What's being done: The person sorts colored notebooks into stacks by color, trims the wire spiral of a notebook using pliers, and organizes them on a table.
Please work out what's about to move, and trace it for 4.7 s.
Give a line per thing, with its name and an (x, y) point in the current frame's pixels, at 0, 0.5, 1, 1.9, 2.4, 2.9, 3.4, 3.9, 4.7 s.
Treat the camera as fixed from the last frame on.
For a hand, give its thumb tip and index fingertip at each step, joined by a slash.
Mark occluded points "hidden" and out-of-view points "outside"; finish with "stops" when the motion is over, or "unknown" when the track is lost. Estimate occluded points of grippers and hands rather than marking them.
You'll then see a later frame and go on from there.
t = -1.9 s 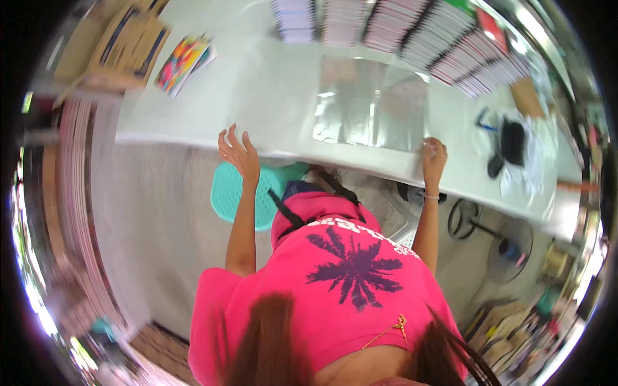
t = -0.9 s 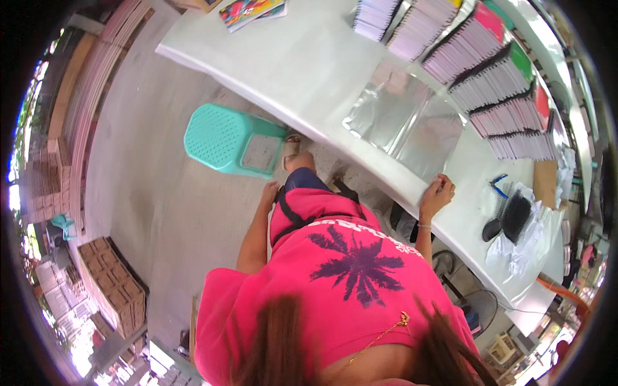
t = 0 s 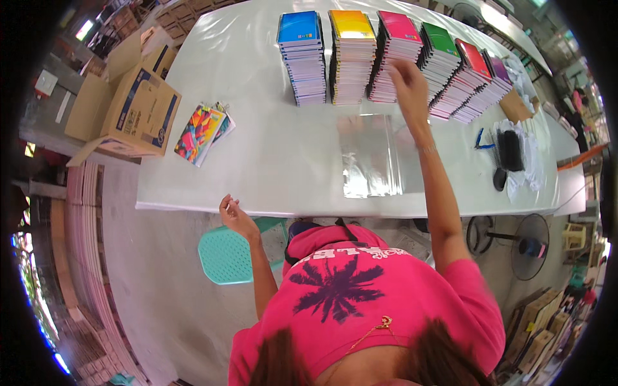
spiral notebook bundle with blue cover: (298, 27) (307, 27) (298, 21) (316, 72) (344, 77) (359, 75) (368, 78) (381, 82) (392, 84)
yellow spiral notebooks: (351, 25) (351, 25) (351, 25) (354, 23) (344, 74) (359, 71) (387, 105) (397, 110) hidden
pink spiral notebooks: (400, 27) (400, 27) (400, 27) (400, 27) (400, 27) (399, 26) (370, 72) (382, 77) (394, 80)
left hand: (231, 201)/(229, 196) (218, 162)/(219, 158) (244, 53)/(254, 51) (310, 74)/(310, 66) (339, 74)/(337, 68) (357, 72)/(352, 65) (367, 72)/(361, 68) (378, 78)/(374, 75) (391, 79)/(386, 75)
right hand: (392, 68)/(390, 63) (310, 27)/(323, 16) (297, 23)/outside (355, 24)/(369, 9) (373, 36)/(384, 19) (394, 28)/(410, 14) (380, 62)/(386, 39) (432, 45)/(449, 40) (430, 54)/(436, 43)

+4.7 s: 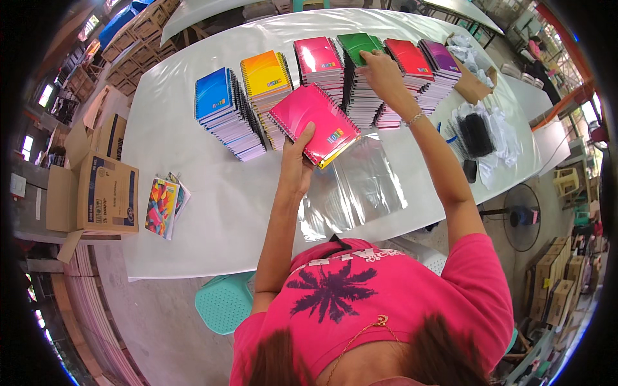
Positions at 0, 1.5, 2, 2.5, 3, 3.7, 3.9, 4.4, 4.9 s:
pile of multicolored patterned notebooks: (164, 207) (164, 207) (164, 207) (164, 207) (164, 207) (164, 207) (164, 207) (164, 207) (156, 191)
spiral notebook bundle with blue cover: (314, 126) (363, 133) (374, 130) (369, 138) (347, 156) (250, 195) (232, 215) (221, 212) (231, 216)
pink spiral notebooks: (314, 124) (340, 106) (350, 100) hidden hidden hidden hidden hidden hidden
green spiral notebook: (360, 48) (367, 134) (379, 130) (388, 163) (372, 182) (278, 226) (249, 251) hidden hidden
red spiral notebook: (409, 58) (410, 56) (416, 48) (360, 131) (340, 152) (220, 202) hidden hidden hidden
purple spiral notebooks: (440, 57) (440, 57) (440, 57) (440, 57) (443, 53) (253, 188) (235, 210) hidden hidden
left hand: (310, 123)/(309, 114) (342, 117)/(360, 120) (346, 109)/(368, 112) (369, 133)/(366, 128) (352, 156)/(344, 146) (244, 194)/(257, 183) (227, 212)/(243, 206) (205, 222)/(196, 209) (180, 186)/(170, 178)
right hand: (358, 67)/(362, 53) (417, 75)/(412, 65) (438, 72)/(438, 58) (449, 53)/(451, 52) (447, 60)/(454, 62) (293, 184)/(284, 151) (277, 217)/(249, 200) (232, 228)/(232, 197) (240, 231)/(242, 201)

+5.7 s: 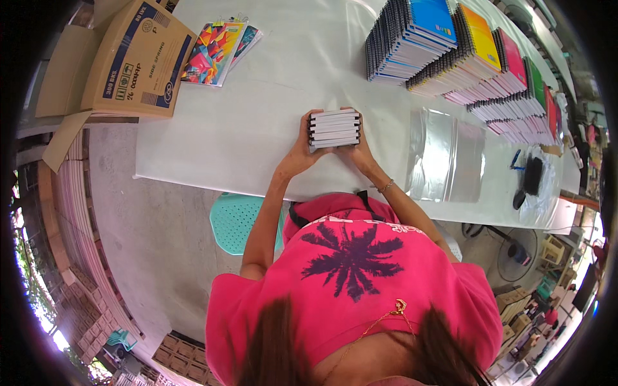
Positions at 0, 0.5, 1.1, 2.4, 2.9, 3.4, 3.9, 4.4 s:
spiral notebook bundle with blue cover: (334, 129) (328, 128) (325, 115) (308, 63) stops
spiral notebook bundle with blue cover: (432, 18) (432, 18) (432, 18) (432, 18) (412, 1) (405, 61) (420, 91) (450, 110)
yellow spiral notebooks: (480, 37) (480, 37) (480, 37) (480, 37) (480, 37) (480, 37) (454, 20) (445, 93)
left hand: (333, 153)/(318, 110) (318, 145)/(305, 107) (318, 123)/(297, 96) (267, 68)/(255, 63) (326, 49)/(308, 32) (424, 63)/(401, 45) (432, 90)/(415, 74) (463, 106)/(443, 85)
right hand: (332, 145)/(344, 108) (337, 148)/(341, 111) (335, 131)/(340, 100) (442, 29)/(451, 15) (421, 4)/outside (431, 61)/(431, 17) (458, 26)/(473, 15) (457, 81)/(470, 48)

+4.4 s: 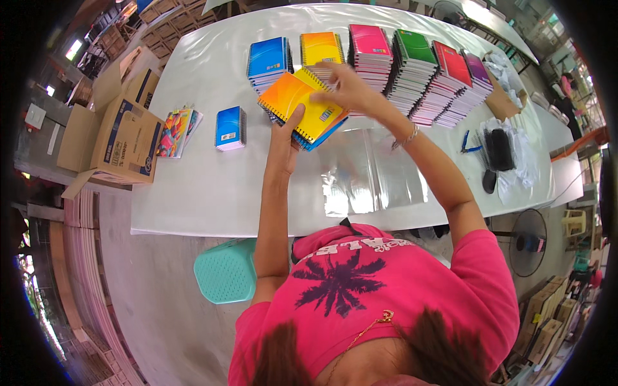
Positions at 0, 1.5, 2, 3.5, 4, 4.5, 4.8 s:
spiral notebook bundle with blue cover: (307, 116) (378, 110) (400, 111) (409, 130) (320, 165) (259, 181) (251, 180)
yellow spiral notebooks: (302, 105) (362, 135) hidden hidden hidden hidden hidden
pink spiral notebooks: (370, 41) (370, 106) (396, 139) hidden hidden hidden hidden
green spiral notebook: (415, 46) (419, 46) (393, 106) (392, 92) hidden hidden hidden
red spiral notebook: (452, 63) (452, 63) (452, 63) (397, 130) hidden hidden hidden
purple spiral notebooks: (477, 69) (477, 69) (477, 69) (468, 64) (317, 167) hidden hidden
left hand: (299, 105)/(299, 100) (368, 100)/(367, 99) (392, 107)/(393, 107) (398, 129)/(396, 127) (322, 170)/(309, 155) (269, 196)/(245, 174) (265, 197)/(241, 166)
right hand: (318, 91)/(323, 58) (438, 64)/(432, 53) (448, 81)/(445, 61) (474, 73)/(479, 67) (331, 171)/(337, 138) (267, 195)/(269, 165) (264, 192)/(265, 164)

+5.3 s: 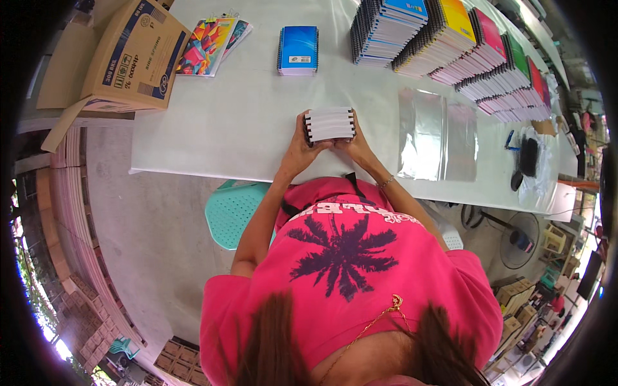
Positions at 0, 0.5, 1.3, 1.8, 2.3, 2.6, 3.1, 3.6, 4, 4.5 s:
spiral notebook bundle with blue cover: (329, 126) (317, 99) (301, 35) (293, 39) stops
spiral notebook bundle with blue cover: (404, 6) (404, 6) (404, 6) (404, 6) outside outside (401, 42) (429, 66) (446, 70) (455, 71)
yellow spiral notebooks: (457, 18) (457, 18) (457, 18) (457, 18) (457, 18) (457, 18) (435, 7) (442, 43) (454, 66) (462, 68)
pink spiral notebooks: (490, 34) (490, 34) (490, 34) (490, 34) (490, 34) (490, 34) (490, 34) (490, 34) (474, 24) (494, 30)
left hand: (333, 145)/(312, 112) (317, 119)/(327, 106) (281, 28)/(273, 28) (254, 36)/(241, 41) (299, 13)/outside outside (407, 34)/(390, 25) (430, 38)/(417, 30) (449, 60)/(435, 48) (459, 59)/(445, 48)
right hand: (333, 137)/(338, 111) (366, 96)/(337, 109) (323, 33)/(318, 39) (349, 32)/(356, 19) outside outside (436, 13)/(453, 7) (450, 50)/(454, 21) (468, 24)/(481, 24) (498, 29)/(495, 16)

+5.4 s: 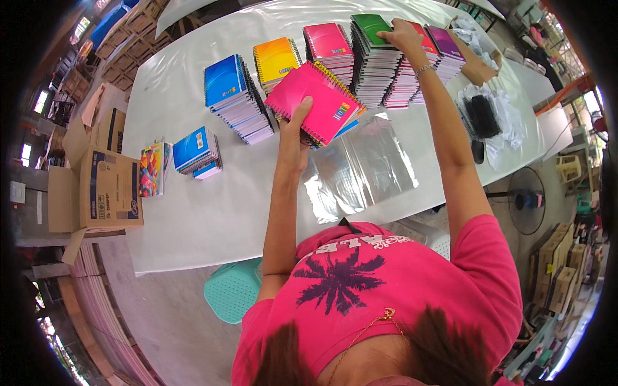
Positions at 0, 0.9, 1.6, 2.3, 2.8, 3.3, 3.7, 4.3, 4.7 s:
spiral notebook bundle with blue cover: (315, 105) (318, 107) (354, 112) (370, 101) (349, 103) (331, 115) (344, 164) (352, 172) (344, 169)
green spiral notebook: (374, 31) (366, 39) (353, 109) (377, 133) (368, 129) (353, 142) (350, 202) hidden hidden
red spiral notebook: (423, 39) hidden (412, 37) (368, 95) (346, 99) (313, 105) hidden hidden hidden
purple spiral notebooks: (444, 42) (444, 42) (444, 42) (444, 42) (443, 41) (349, 86) (340, 162) hidden hidden
left hand: (306, 100)/(307, 93) (302, 101)/(308, 93) (346, 104)/(353, 102) (368, 98)/(369, 94) (344, 99)/(345, 94) (314, 110)/(325, 106) (338, 155)/(346, 158) (346, 193)/(325, 150) (342, 188)/(324, 154)
right hand: (374, 34)/(391, 28) (386, 26)/outside (420, 53)/(411, 39) (448, 43)/(444, 38) (447, 48)/(454, 48) (364, 90)/(372, 80) (367, 180)/(359, 160) (357, 190)/(359, 151) (351, 185)/(352, 157)

